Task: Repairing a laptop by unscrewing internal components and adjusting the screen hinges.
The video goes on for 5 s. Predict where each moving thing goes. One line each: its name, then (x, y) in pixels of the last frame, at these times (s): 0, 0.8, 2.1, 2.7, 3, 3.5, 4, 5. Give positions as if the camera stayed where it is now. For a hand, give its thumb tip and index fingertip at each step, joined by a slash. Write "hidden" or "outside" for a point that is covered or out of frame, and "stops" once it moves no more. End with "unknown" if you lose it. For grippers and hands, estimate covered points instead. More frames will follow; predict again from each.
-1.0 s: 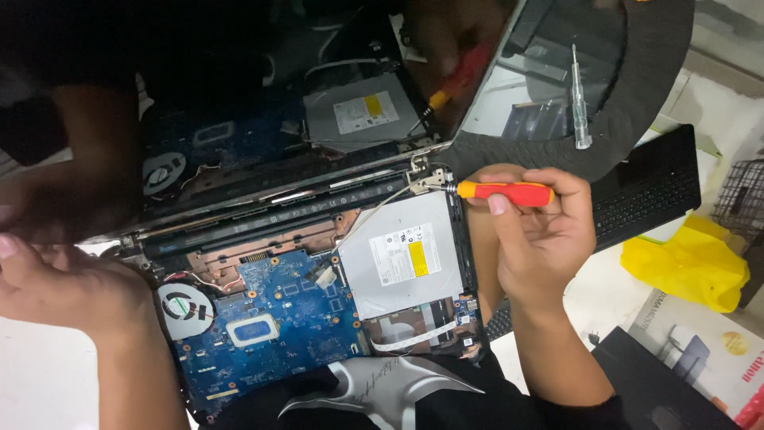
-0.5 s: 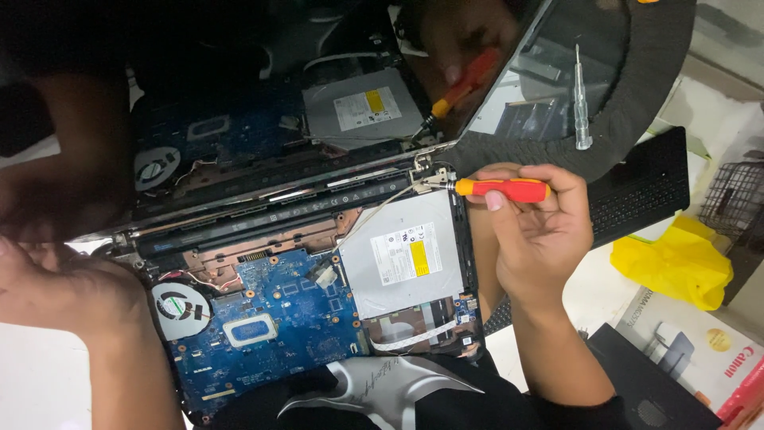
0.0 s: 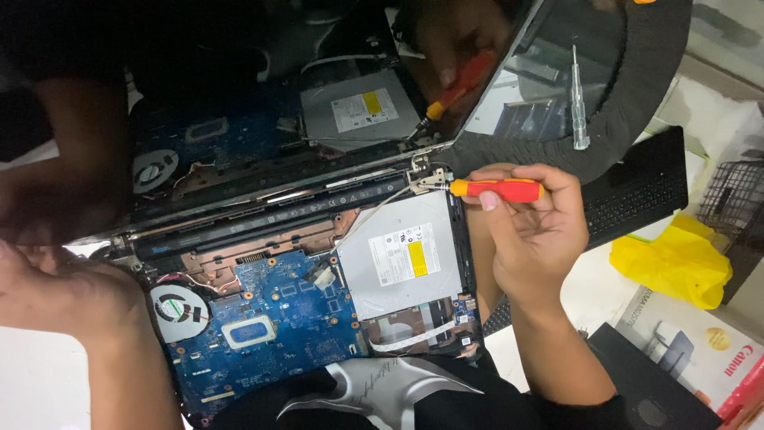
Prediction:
red and yellow screwdriver: (491, 189) (489, 187) (448, 198) (440, 188) (444, 197) (446, 189) (450, 190) (456, 201)
left hand: (6, 243)/(28, 196) outside/(25, 200) (7, 242)/(21, 187) (0, 255)/(23, 206) (4, 255)/(35, 209) (9, 259)/(30, 209) (10, 254)/(49, 228) (19, 247)/(21, 193)
right hand: (487, 199)/(518, 171) (485, 198)/(516, 170) (449, 217)/(446, 175) (431, 204)/(441, 167) (437, 214)/(464, 193) (456, 205)/(469, 184) (475, 209)/(473, 192) (462, 216)/(489, 202)

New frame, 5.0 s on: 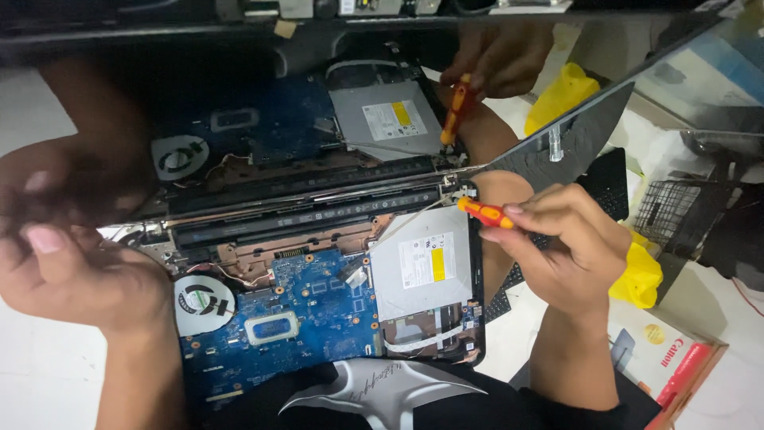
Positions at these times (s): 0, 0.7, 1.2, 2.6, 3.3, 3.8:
red and yellow screwdriver: (482, 213) (500, 198) (507, 202) (492, 211) (488, 210) (510, 209)
partly disassembled laptop: (306, 205) (286, 219) (285, 216) (311, 200) (313, 201) (319, 211)
left hand: (42, 236)/(41, 175) outside/(38, 188) outside/(37, 193) outside/(27, 181) outside/(40, 169) (2, 279)/(45, 166)
right hand: (485, 227)/(515, 216) (532, 208)/(531, 190) (523, 211)/(536, 200) (505, 223)/(514, 201) (506, 227)/(508, 209) (525, 216)/(545, 200)

